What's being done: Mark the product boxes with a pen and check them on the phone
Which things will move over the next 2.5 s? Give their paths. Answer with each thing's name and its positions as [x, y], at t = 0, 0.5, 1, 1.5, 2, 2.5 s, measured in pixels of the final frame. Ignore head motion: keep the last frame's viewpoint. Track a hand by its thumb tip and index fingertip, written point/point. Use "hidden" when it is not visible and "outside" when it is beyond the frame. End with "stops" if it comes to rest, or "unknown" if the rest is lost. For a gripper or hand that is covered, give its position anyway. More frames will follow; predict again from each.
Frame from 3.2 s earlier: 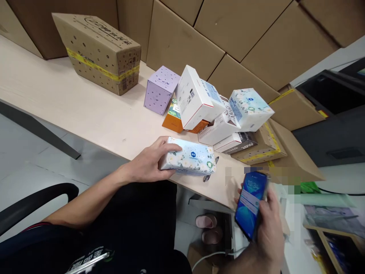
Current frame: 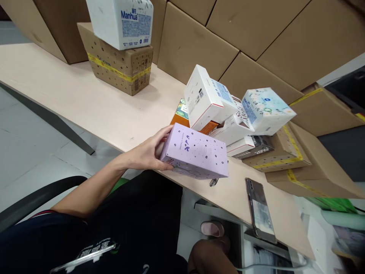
purple patterned box: [195, 153] [191, 159] [189, 159] [189, 156] [187, 150] [189, 155]
left hand: [171, 171]/[178, 126] [168, 166]/[177, 137] [168, 166]/[175, 139] [154, 150]/[168, 142] [163, 162]/[162, 119] [172, 167]/[162, 119]

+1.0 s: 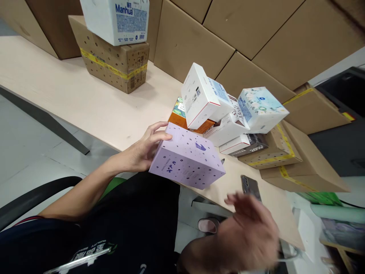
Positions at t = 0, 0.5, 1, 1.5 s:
purple patterned box: [187, 157] [187, 154] [185, 148] [186, 153]
left hand: [165, 164]/[173, 137] [152, 149]/[166, 140] [160, 160]/[159, 117] [169, 165]/[159, 117]

